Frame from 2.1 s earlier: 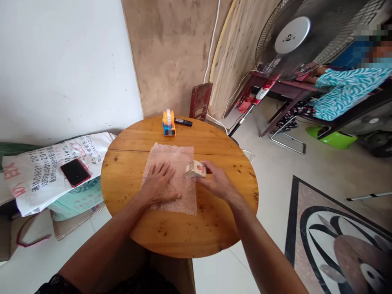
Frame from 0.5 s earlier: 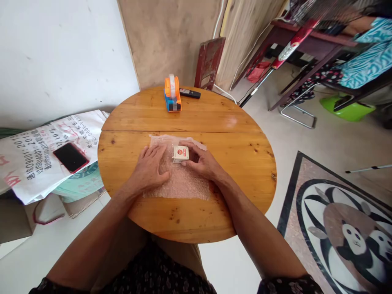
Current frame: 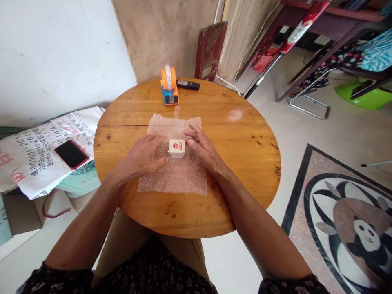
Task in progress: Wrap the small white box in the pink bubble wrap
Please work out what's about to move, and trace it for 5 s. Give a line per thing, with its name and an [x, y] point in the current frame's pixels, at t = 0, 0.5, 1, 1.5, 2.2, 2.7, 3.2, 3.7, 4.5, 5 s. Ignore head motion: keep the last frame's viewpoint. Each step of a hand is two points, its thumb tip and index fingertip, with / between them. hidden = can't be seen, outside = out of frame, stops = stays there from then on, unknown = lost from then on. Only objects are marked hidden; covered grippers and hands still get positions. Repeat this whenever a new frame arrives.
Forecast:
pink bubble wrap sheet: [174, 157] [173, 157] [173, 157] [173, 157] [175, 155] [179, 140] [179, 140] [178, 140] [176, 138] [173, 139]
left hand: [165, 158]/[167, 138] [163, 162]/[171, 136] [166, 160]/[173, 137] [167, 158]/[176, 140] [164, 189]/[165, 188] [166, 142]/[167, 143] [171, 142]/[169, 144] [171, 144]/[168, 146] [169, 144]/[167, 145] [158, 144]/[156, 138]
right hand: [187, 141]/[187, 123] [182, 156]/[178, 135] [182, 158]/[176, 141] [179, 158]/[176, 138] [187, 141]/[180, 131] [204, 139]/[188, 132] [188, 143]/[192, 146] [188, 143]/[192, 147] [184, 154]/[177, 149] [176, 156]/[168, 150]

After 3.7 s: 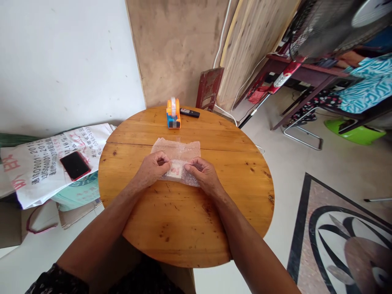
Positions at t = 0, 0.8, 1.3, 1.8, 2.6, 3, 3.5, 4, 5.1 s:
pink bubble wrap sheet: [176, 162] [175, 160] [172, 160] [169, 162] stops
left hand: [171, 165]/[168, 166] [169, 165]/[166, 165] [158, 164]/[158, 158] [147, 163]/[144, 155] [138, 161]/[140, 156] [138, 160]/[140, 156] [139, 159]/[140, 156] [139, 160]/[141, 157] [160, 169]/[154, 169]
right hand: [185, 165]/[189, 169] [181, 175]/[175, 169] [174, 176]/[167, 169] [171, 173]/[167, 166] [171, 175]/[166, 167] [171, 175]/[166, 168] [171, 176]/[165, 167] [171, 177]/[167, 168] [170, 179]/[168, 168]

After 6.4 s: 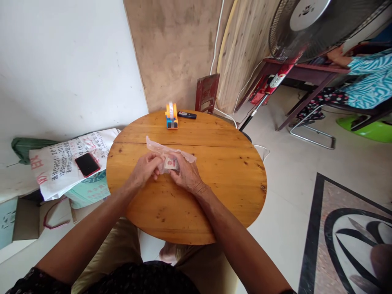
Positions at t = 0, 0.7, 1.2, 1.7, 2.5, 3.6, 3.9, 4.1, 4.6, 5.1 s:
pink bubble wrap sheet: [170, 157] [167, 156] [168, 149] [169, 148] [176, 153] [180, 159] [180, 161] [181, 156] stops
left hand: [165, 159]/[161, 160] [158, 159]/[154, 162] [162, 154]/[157, 160] [164, 158]/[161, 160] [165, 167]/[172, 165] [170, 168]/[176, 165] stops
right hand: [172, 171]/[168, 154] [171, 170]/[163, 163] [168, 169]/[164, 164] [173, 168]/[166, 158] [172, 169]/[167, 149] [175, 143]/[175, 147] [177, 149]/[179, 152] [184, 139]/[187, 145] [185, 154]/[185, 152] [186, 159]/[193, 166]

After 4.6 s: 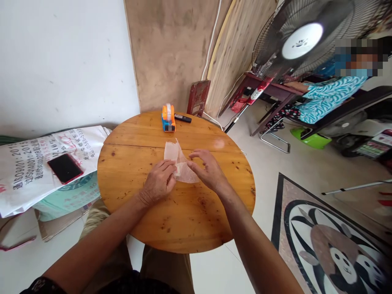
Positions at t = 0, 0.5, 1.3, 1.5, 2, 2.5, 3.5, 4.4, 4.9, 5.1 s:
pink bubble wrap sheet: [180, 164] [180, 163] [173, 160] stops
left hand: [170, 175]/[178, 171] [171, 175]/[178, 171] [171, 174]/[178, 170] [171, 173]/[175, 162] [173, 170]/[173, 163] [172, 171]/[174, 169] [172, 172]/[176, 171] [172, 173]/[176, 170] [173, 175]/[180, 167] [173, 174]/[181, 168]
right hand: [188, 161]/[187, 157] [187, 165]/[193, 171] [177, 162]/[183, 147] [180, 164]/[180, 151] [181, 173]/[174, 153] [186, 154]/[182, 153] [176, 135]/[175, 137] [176, 140]/[173, 137] [171, 146]/[171, 137] [175, 143]/[179, 146]

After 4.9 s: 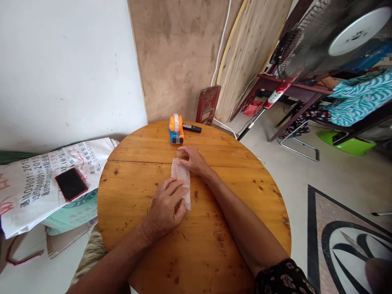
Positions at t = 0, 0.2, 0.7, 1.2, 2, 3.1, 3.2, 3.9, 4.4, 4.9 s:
small white box with red logo: hidden hidden hidden hidden hidden [176, 193] [176, 194] [174, 197] [179, 202] [176, 203]
pink bubble wrap sheet: [182, 180] [182, 180] [182, 181] [181, 179] [180, 178] [178, 191] [178, 191] [175, 197] [179, 202] [176, 201]
left hand: [180, 200]/[189, 191] [180, 200]/[189, 192] [180, 200]/[189, 192] [180, 200]/[188, 191] [178, 198]/[185, 191] [178, 193]/[177, 183] [177, 193]/[176, 189] [174, 203]/[180, 184] [178, 206]/[180, 195] [175, 193]/[175, 196]
right hand: [179, 161]/[178, 151] [183, 158]/[188, 161] [181, 166]/[184, 165] [179, 160]/[180, 156] [178, 157]/[178, 152] [181, 196]/[183, 164] [181, 197]/[182, 167] [184, 203]/[173, 177] [185, 195]/[180, 177] [175, 213]/[177, 174]

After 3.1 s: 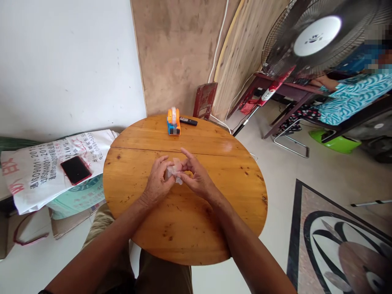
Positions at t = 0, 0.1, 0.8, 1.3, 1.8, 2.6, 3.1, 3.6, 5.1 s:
small white box with red logo: [173, 172] [173, 173] [172, 176] [176, 179] [173, 180] [171, 178] [170, 178] [171, 181] [175, 188]
pink bubble wrap sheet: [175, 171] [175, 171] [172, 176] [176, 179] [173, 179] [172, 175] [171, 176] [172, 179] [176, 185]
left hand: [175, 173]/[174, 165] [174, 174]/[173, 170] [171, 182]/[177, 167] [174, 183]/[177, 175] [172, 172]/[172, 176] [172, 171]/[177, 165] [173, 172]/[177, 166] [172, 176]/[177, 169] [178, 182]/[182, 176]
right hand: [177, 174]/[180, 147] [178, 174]/[179, 149] [180, 181]/[171, 158] [180, 172]/[177, 158] [172, 187]/[174, 156] [176, 174]/[180, 151] [178, 172]/[181, 152] [184, 168]/[181, 159] [183, 167]/[183, 173]

